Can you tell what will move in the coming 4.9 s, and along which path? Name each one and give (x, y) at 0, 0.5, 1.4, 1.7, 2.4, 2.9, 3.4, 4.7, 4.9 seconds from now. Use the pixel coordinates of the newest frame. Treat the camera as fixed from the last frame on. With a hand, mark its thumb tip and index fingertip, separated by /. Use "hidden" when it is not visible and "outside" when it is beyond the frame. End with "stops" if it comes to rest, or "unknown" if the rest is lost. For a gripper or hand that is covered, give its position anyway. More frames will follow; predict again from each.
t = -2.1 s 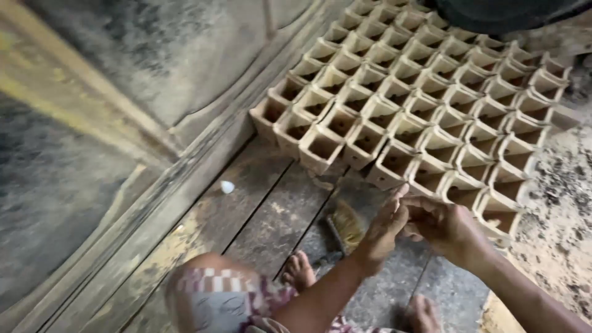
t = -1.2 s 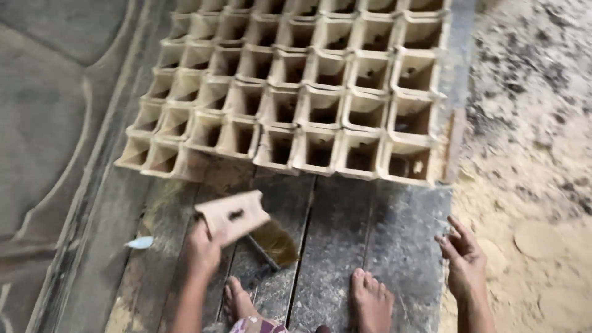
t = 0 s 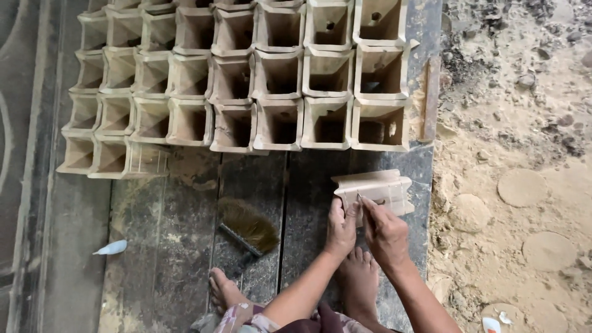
square wooden holder with keyhole cutouts: (373, 194) (377, 191) (370, 194) (369, 190) (370, 193) (369, 192) (369, 188) (369, 207) (369, 207)
small thin metal carving tool: (359, 195) (371, 201) (391, 210) (395, 208) (403, 204) (368, 205) (343, 193) (403, 206) (401, 205)
left hand: (355, 201)/(353, 201) (356, 190)/(360, 187) (366, 202)/(350, 198) (368, 196)/(352, 192) (362, 203)/(349, 195) (327, 197)/(361, 189) (342, 196)/(348, 184) (353, 208)/(350, 206) (355, 208)/(352, 208)
right hand: (365, 208)/(360, 201) (388, 251)/(386, 254) (398, 225)/(390, 217) (419, 224)/(411, 218) (407, 213)/(403, 220) (371, 221)/(369, 208) (349, 208)/(343, 199) (406, 217)/(403, 209) (405, 217)/(400, 211)

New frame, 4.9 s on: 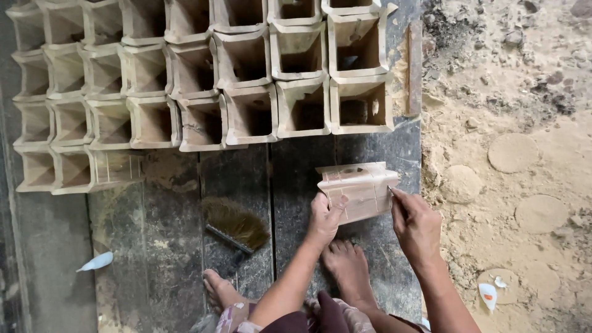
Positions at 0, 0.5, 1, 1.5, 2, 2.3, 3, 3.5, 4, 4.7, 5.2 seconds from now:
square wooden holder with keyhole cutouts: (358, 192) (358, 191) (357, 190) (358, 192) (357, 190) (356, 190) (352, 189) (352, 186) (353, 188) (341, 188) (343, 188)
small thin metal carving tool: (389, 189) (394, 201) (377, 187) (377, 204) (345, 195) (340, 191) (332, 200) (322, 190) (337, 221) (365, 184) (363, 190)
left hand: (343, 196)/(340, 195) (344, 195)/(340, 190) (345, 196)/(341, 189) (340, 194)/(338, 188) (319, 193)/(333, 192) (322, 188)/(338, 183) (316, 186)/(337, 182) (313, 185)/(334, 181) (304, 190)/(339, 183) (337, 198)/(331, 188) (340, 201)/(330, 195)
right hand: (395, 201)/(389, 196) (400, 213)/(391, 208) (382, 199)/(376, 194) (385, 214)/(381, 217) (352, 205)/(345, 201) (347, 202)/(341, 197) (337, 205)/(333, 210) (333, 200)/(325, 195) (354, 229)/(342, 225) (372, 191)/(370, 186) (376, 200)/(366, 198)

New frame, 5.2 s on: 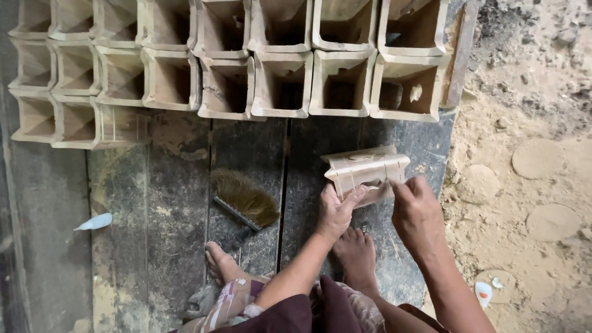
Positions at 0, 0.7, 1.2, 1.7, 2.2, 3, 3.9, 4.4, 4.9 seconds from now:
square wooden holder with keyhole cutouts: (366, 176) (365, 176) (366, 176) (364, 176) (369, 165) (367, 157) (368, 164) (378, 186) (368, 172)
small thin metal carving tool: (389, 180) (399, 167) (403, 184) (363, 181) (356, 167) (342, 165) (354, 196) (436, 197) (393, 171)
left hand: (362, 189)/(350, 181) (363, 188)/(351, 183) (361, 195)/(348, 189) (334, 174)/(365, 178) (344, 170)/(357, 175) (328, 161)/(341, 163) (338, 162)/(351, 161) (359, 183)/(358, 179) (346, 183)/(345, 177)
right hand: (402, 192)/(391, 189) (408, 176)/(403, 171) (415, 194)/(403, 192) (374, 191)/(366, 185) (371, 181)/(360, 175) (353, 175)/(344, 170) (373, 216)/(362, 204) (436, 204)/(436, 197) (401, 179)/(398, 174)

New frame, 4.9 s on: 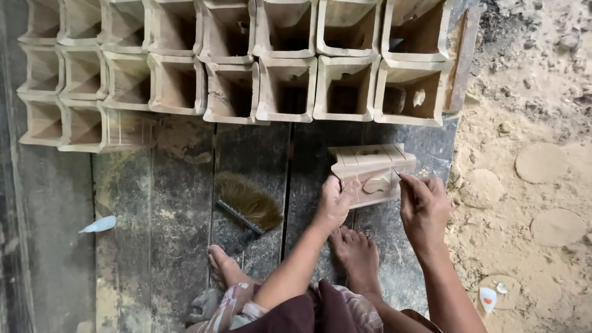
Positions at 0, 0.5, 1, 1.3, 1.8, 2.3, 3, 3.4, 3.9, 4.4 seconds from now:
small thin metal carving tool: (397, 173) (391, 171) (392, 206) (360, 179) (360, 183) (354, 187) (346, 188) (346, 209) (375, 189) (405, 167)
left hand: (350, 185)/(348, 179) (353, 186)/(350, 180) (353, 180)/(345, 191) (338, 165)/(347, 194) (338, 173)/(348, 166) (324, 170)/(340, 182) (332, 166)/(343, 184) (330, 167)/(349, 172) (348, 171)/(349, 170) (360, 178)/(353, 173)
right hand: (405, 182)/(402, 177) (402, 183)/(393, 178) (397, 210)/(395, 206) (369, 189)/(363, 184) (370, 195)/(363, 191) (365, 196)/(357, 191) (358, 202)/(349, 194) (365, 221)/(352, 216) (386, 209)/(380, 205) (415, 176)/(410, 171)

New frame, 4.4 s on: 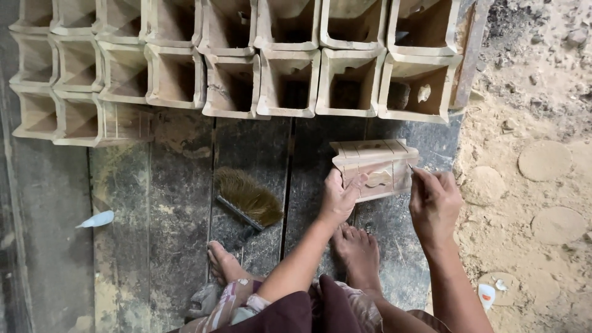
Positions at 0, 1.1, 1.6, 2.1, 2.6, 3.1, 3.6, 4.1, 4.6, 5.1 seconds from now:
square wooden holder with keyhole cutouts: (374, 169) (375, 169) (376, 167) (374, 178) (378, 172) (367, 184) (157, 217) (93, 225) stops
square wooden holder with keyhole cutouts: (97, 121) (97, 121) (97, 121) (97, 121) (97, 121) (97, 121) (97, 121) (97, 121) (67, 170) (310, 176)
small thin metal carving tool: (411, 166) (396, 170) (438, 196) (395, 171) (394, 175) (394, 180) hidden hidden hidden (339, 187)
left hand: (364, 176)/(356, 171) (365, 175)/(357, 172) (354, 187)/(364, 176) (362, 184)/(354, 169) (370, 206)/(371, 181) (359, 203)/(353, 191) (171, 227)/(169, 208) (106, 153)/(74, 138) (81, 187)/(64, 191) (309, 196)/(290, 180)
right hand: (421, 175)/(416, 171) (405, 180)/(396, 177) (446, 203)/(446, 199) (402, 179)/(400, 176) (434, 214)/(427, 209) (402, 188)/(399, 182) (438, 190)/(434, 185) (394, 185)/(392, 178) (393, 186)/(392, 181) (345, 196)/(340, 190)

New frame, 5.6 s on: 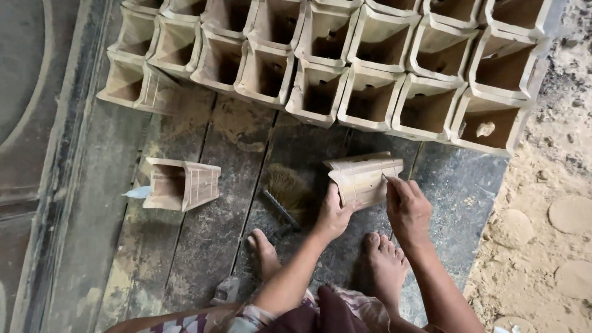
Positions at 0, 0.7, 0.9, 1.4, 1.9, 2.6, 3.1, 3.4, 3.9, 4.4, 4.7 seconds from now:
small thin metal carving tool: (385, 177) (375, 194) (356, 184) (354, 178) (350, 183) (344, 190) (380, 181) (402, 175) (399, 176) (405, 182) (408, 186)
left hand: (363, 201)/(346, 180) (344, 184)/(346, 173) (345, 185)/(348, 172) (349, 186)/(355, 178) (342, 183)/(356, 188) (344, 183)/(349, 198) (359, 189)/(347, 193) (364, 193)/(347, 180) (364, 193)/(348, 180) (348, 181)/(337, 181) (349, 178)/(333, 177)
right hand: (391, 184)/(387, 181) (382, 203)/(377, 201) (363, 192)/(356, 189) (360, 187)/(355, 181) (365, 217)/(362, 220) (351, 202)/(348, 199) (391, 214)/(385, 210) (404, 185)/(400, 180) (404, 182)/(397, 183) (428, 218)/(423, 202) (413, 195)/(412, 190)

